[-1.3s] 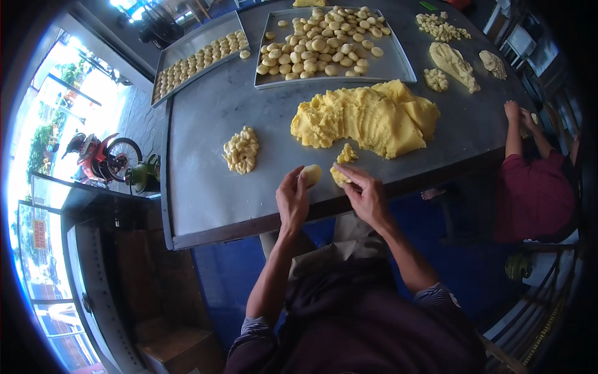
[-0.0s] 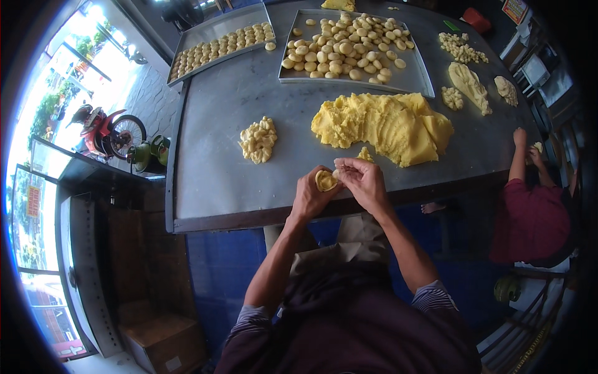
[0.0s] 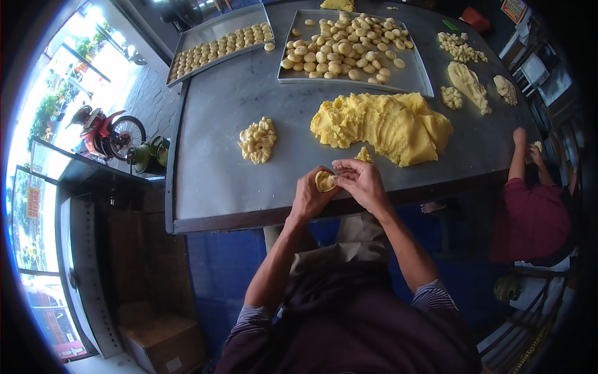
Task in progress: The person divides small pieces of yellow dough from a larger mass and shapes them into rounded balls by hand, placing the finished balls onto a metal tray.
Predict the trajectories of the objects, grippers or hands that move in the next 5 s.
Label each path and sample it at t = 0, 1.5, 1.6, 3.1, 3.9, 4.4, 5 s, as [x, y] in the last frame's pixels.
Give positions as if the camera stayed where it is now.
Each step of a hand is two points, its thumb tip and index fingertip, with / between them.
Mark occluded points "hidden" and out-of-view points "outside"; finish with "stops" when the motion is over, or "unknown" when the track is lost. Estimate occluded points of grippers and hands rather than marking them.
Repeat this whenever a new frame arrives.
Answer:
pale dough piece shaped into a ball: [325, 180] [300, 172] [301, 173] hidden hidden hidden hidden
pale dough piece shaped into a ball: hidden hidden hidden hidden [241, 137] [261, 152] hidden
left hand: [339, 184]/[330, 179] [301, 169]/[297, 165] [298, 166]/[295, 165] [254, 119]/[253, 118] [250, 134]/[248, 133] [280, 166]/[280, 156] [315, 150]/[306, 137]
right hand: [335, 175]/[335, 165] [346, 157]/[346, 144] [352, 159]/[350, 146] [368, 170]/[366, 152] [374, 166]/[374, 150] [370, 163]/[365, 153] [377, 168]/[373, 156]

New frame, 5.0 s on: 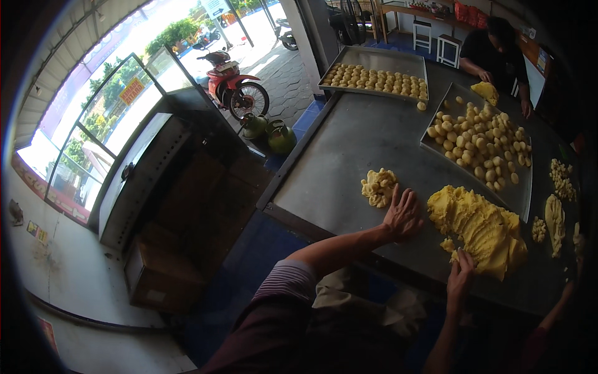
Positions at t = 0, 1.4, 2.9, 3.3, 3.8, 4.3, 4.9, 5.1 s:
pale dough piece shaped into a ball: hidden [421, 246] [403, 235] [396, 230] [399, 234] [443, 176] stops
left hand: [419, 219]/[417, 203] [420, 243]/[419, 241] [411, 234]/[413, 238] [403, 223]/[401, 220] [407, 223]/[408, 214] [370, 182]/[362, 174] [360, 168]/[361, 169] [393, 196]/[391, 189]
right hand: [455, 262]/[458, 251] [424, 256]/[427, 242] [438, 230]/[442, 215] [431, 249]/[440, 234] [442, 247]/[452, 236] [445, 254]/[456, 237] [455, 252]/[461, 236] [456, 249]/[459, 234]

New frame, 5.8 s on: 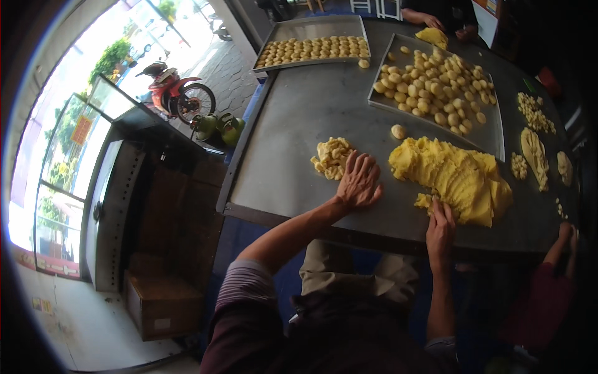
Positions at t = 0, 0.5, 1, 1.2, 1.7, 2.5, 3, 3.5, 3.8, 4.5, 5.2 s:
pale dough piece shaped into a ball: hidden hidden [371, 205] [383, 203] [379, 210] hidden hidden [366, 204] [366, 204] hidden hidden
small yellow dough lump: hidden [436, 210] [430, 199] [422, 202] [382, 209] hidden hidden hidden hidden hidden hidden
left hand: [383, 188]/[378, 169] [366, 192]/[358, 182] [369, 197]/[366, 194] [380, 191]/[381, 194] [386, 213]/[382, 204] [388, 199]/[383, 210] [376, 204]/[375, 201] [366, 178]/[361, 182] [374, 172]/[367, 168] [396, 129]/[388, 123] [340, 154]/[330, 142]
right hand: [433, 216]/[436, 200] [437, 219]/[441, 201] [438, 207]/[435, 193] [424, 211]/[424, 195] [387, 217]/[386, 204] [418, 206]/[415, 190] [428, 196]/[428, 184] [436, 208]/[437, 198] [434, 203]/[436, 195] [428, 219]/[428, 202] [431, 216]/[436, 198]

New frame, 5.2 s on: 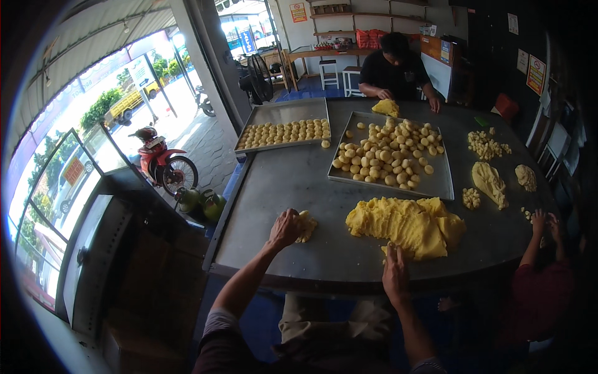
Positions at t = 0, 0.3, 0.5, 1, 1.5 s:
left hand: [304, 225]/[296, 215] [295, 205]/[297, 206] [296, 221]/[295, 219] [297, 207]/[298, 211] [300, 206]/[300, 208]

